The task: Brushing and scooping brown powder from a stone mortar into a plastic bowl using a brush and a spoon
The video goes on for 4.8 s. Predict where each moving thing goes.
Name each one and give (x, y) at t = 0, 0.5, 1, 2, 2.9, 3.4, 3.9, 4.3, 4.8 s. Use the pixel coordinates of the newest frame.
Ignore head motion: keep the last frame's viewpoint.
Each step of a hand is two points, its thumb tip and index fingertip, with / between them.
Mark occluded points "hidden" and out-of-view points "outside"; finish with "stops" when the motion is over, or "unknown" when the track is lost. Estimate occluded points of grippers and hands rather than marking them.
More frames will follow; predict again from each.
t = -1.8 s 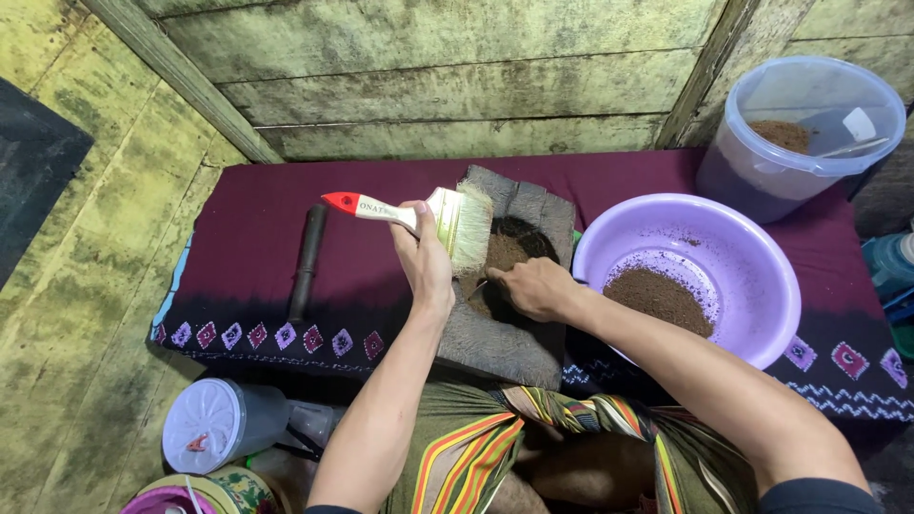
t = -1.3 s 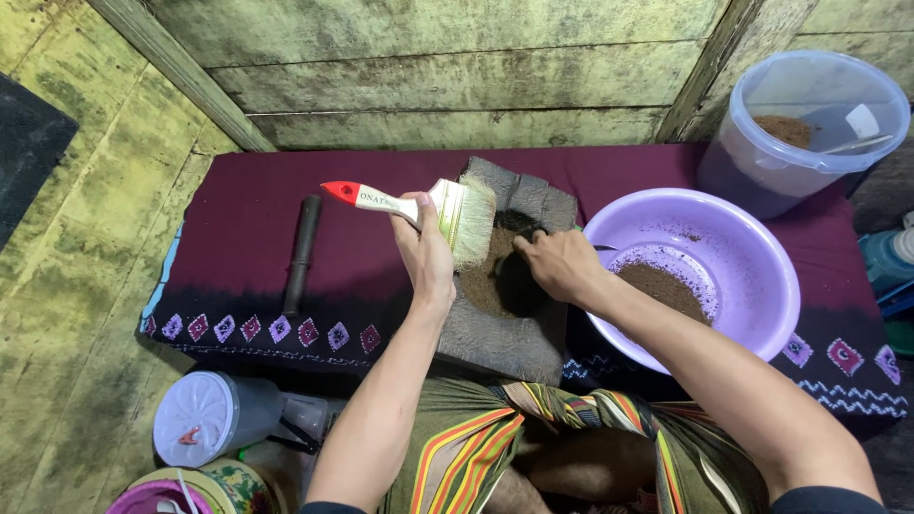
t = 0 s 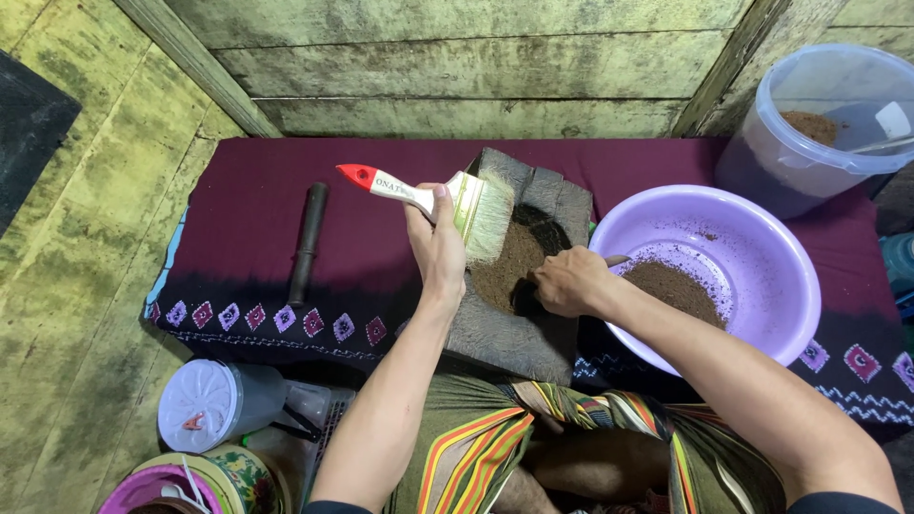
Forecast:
paintbrush with red-tipped handle: (440, 203) (442, 206) (443, 208) (555, 263) (484, 199) (446, 191) stops
metal spoon: (571, 268) (573, 280) (550, 282) (651, 265) (586, 218) (555, 227) (545, 210) (540, 215) (537, 211)
stone mortar: (517, 266) (516, 267) (515, 269) (537, 259) (540, 248) stops
left hand: (441, 191)/(441, 191) (447, 186)/(447, 189) (448, 190)/(446, 193) (562, 277)/(541, 267) (492, 181)/(488, 185) (452, 174)/(451, 180) (441, 173)/(442, 180) stops
right hand: (550, 285)/(563, 291) (549, 297)/(564, 303) (536, 296)/(546, 298) (645, 264)/(650, 279) (602, 230)/(595, 217) (546, 221)/(544, 214) (555, 215)/(549, 199) (554, 225)/(548, 207) (550, 224)/(544, 206)

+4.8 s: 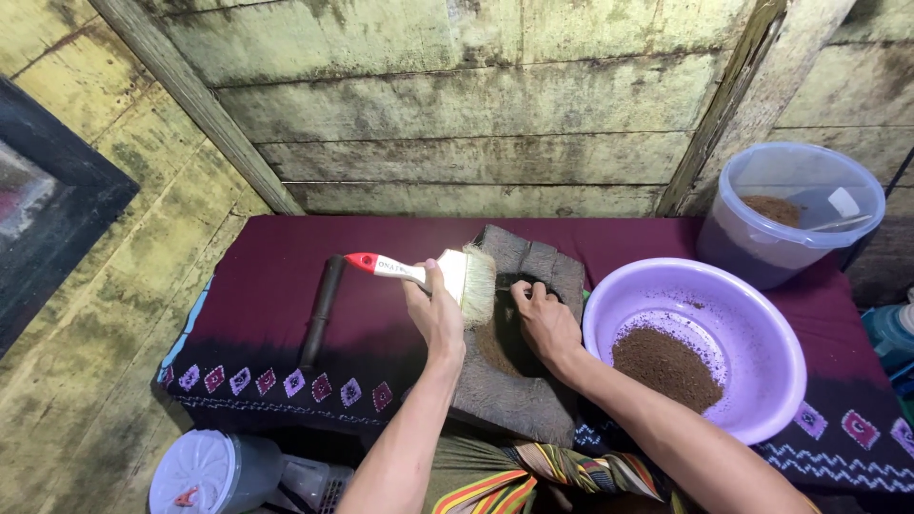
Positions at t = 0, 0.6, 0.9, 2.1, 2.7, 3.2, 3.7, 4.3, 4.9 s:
paintbrush with red-tipped handle: (433, 277) (432, 275) (432, 275) (422, 278) (430, 278) (408, 282) (415, 276) (419, 269) (422, 267)
metal spoon: (523, 293) (524, 294) (521, 295) (512, 297) (515, 295) (515, 293) (507, 304) (496, 339) (497, 306)
left hand: (431, 261)/(432, 265) (433, 261)/(435, 266) (433, 261)/(434, 266) (424, 260)/(421, 265) (484, 272)/(434, 269) (458, 265)/(417, 265) (449, 266)/(422, 253) (464, 276)/(430, 248) (464, 274)/(432, 249)
right hand: (535, 304)/(529, 288) (540, 304)/(534, 290) (536, 306)/(531, 294) (526, 306)/(513, 298) (522, 319)/(513, 293) (521, 316)/(520, 300) (508, 315)/(513, 303) (505, 342)/(496, 329) (499, 324)/(505, 313)

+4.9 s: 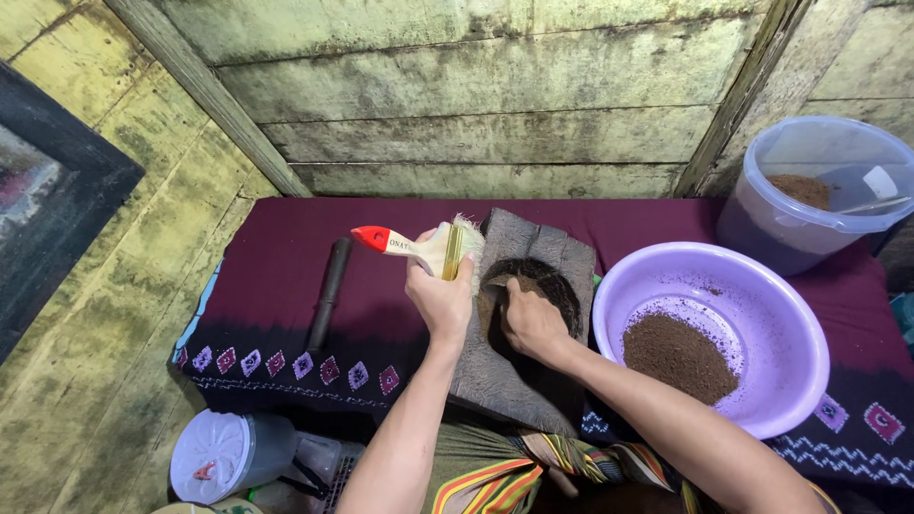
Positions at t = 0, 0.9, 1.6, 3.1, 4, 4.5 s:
metal spoon: (507, 288) (503, 307) (501, 301) (516, 290) (508, 297) (522, 309)
right hand: (509, 307)/(516, 295) (494, 324)/(505, 305) (501, 317)/(508, 304) (531, 296)/(530, 274) (522, 301)/(521, 289) (540, 306)/(536, 302)

